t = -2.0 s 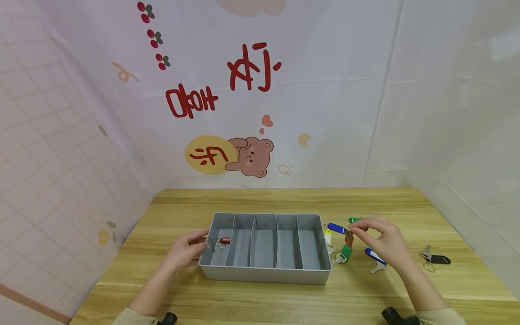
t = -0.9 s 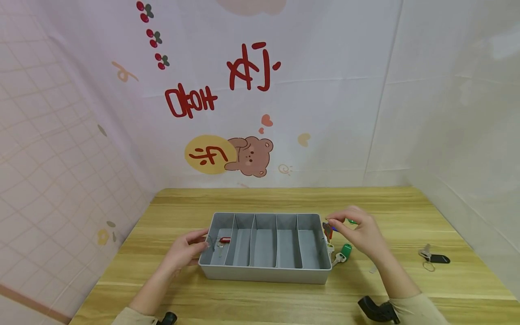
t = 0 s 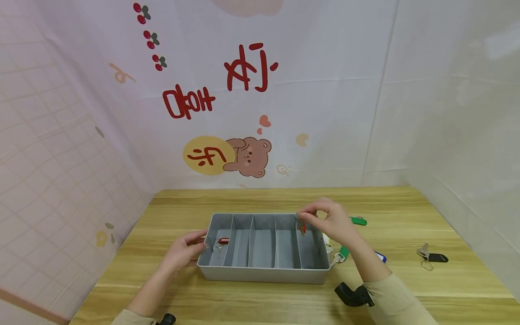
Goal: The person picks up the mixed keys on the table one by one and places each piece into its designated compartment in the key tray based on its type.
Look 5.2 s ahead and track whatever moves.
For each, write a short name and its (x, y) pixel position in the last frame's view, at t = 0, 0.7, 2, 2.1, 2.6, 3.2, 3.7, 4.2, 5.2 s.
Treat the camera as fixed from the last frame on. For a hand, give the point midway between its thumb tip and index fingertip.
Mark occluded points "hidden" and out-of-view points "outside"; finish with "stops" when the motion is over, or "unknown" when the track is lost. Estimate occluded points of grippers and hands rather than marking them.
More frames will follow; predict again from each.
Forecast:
key with orange-red tag: (302, 227) (282, 221) (254, 224) (253, 224) (241, 227) (228, 228) (223, 234) (219, 239) (218, 248)
right hand: (301, 217) (279, 213) (249, 215) (247, 216) (235, 218) (221, 219) (218, 222) (216, 228) (214, 239)

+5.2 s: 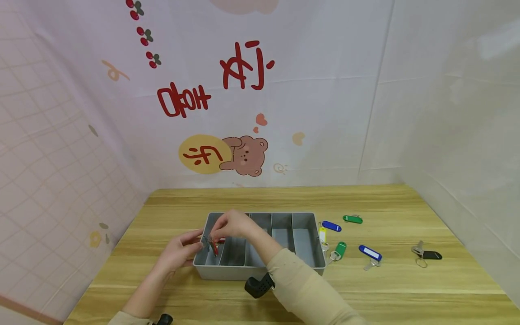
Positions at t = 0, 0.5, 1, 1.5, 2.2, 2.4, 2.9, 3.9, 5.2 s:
right hand: (210, 239) (212, 233) (211, 232) (213, 233) (216, 234) (218, 235) (227, 232) (258, 230) (305, 228)

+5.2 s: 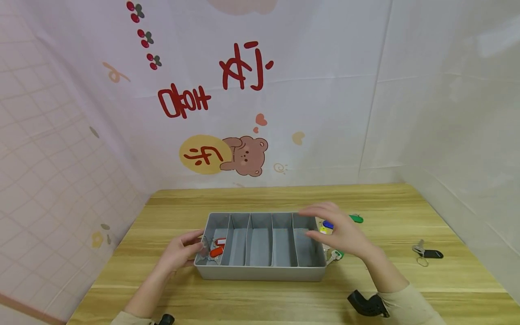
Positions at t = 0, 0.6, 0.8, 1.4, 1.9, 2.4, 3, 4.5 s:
right hand: (305, 226) (327, 231) (331, 235) (339, 242) (339, 246) (338, 250) (336, 255) (335, 260)

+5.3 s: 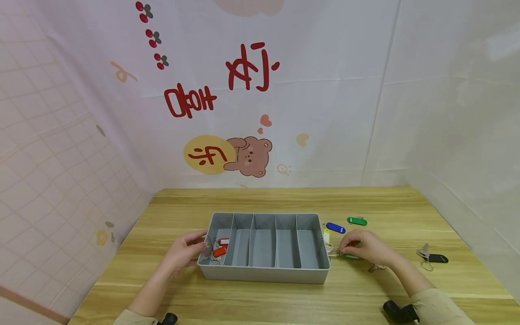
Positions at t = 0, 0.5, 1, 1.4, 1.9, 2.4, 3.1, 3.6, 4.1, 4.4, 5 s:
key with green tag: (348, 255) (349, 255) (349, 244) (348, 241) (348, 235) (347, 230) (340, 226) (335, 224) (329, 221) (325, 219) (318, 218)
right hand: (343, 253) (348, 245) (353, 236) (355, 233) (356, 227) (355, 223) (347, 218) (341, 214) (335, 212) (332, 210) (323, 208)

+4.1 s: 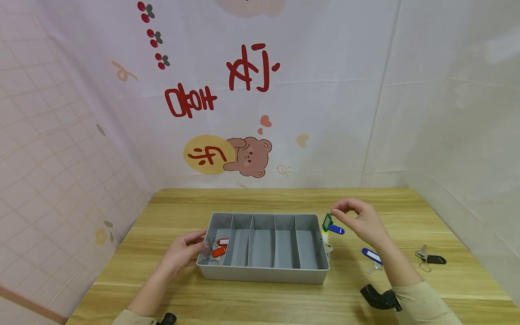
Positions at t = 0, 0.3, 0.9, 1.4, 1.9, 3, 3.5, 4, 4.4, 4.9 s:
key with green tag: (327, 221) (324, 220) (317, 218) (304, 218) (291, 217) (265, 218) (256, 217) (248, 217) (243, 217) (241, 221)
right hand: (334, 213) (331, 210) (322, 209) (308, 209) (292, 207) (265, 208) (255, 208) (246, 207) (241, 208) (239, 213)

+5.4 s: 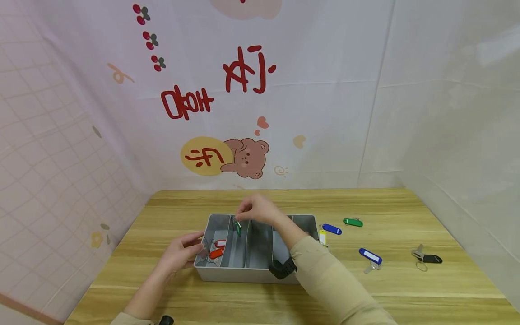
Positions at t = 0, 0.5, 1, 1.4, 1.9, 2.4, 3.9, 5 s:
key with green tag: (238, 227) (239, 231) (237, 240) stops
right hand: (237, 220) (239, 225) (237, 217) (240, 215) (249, 213) (256, 210) (306, 210) (341, 207)

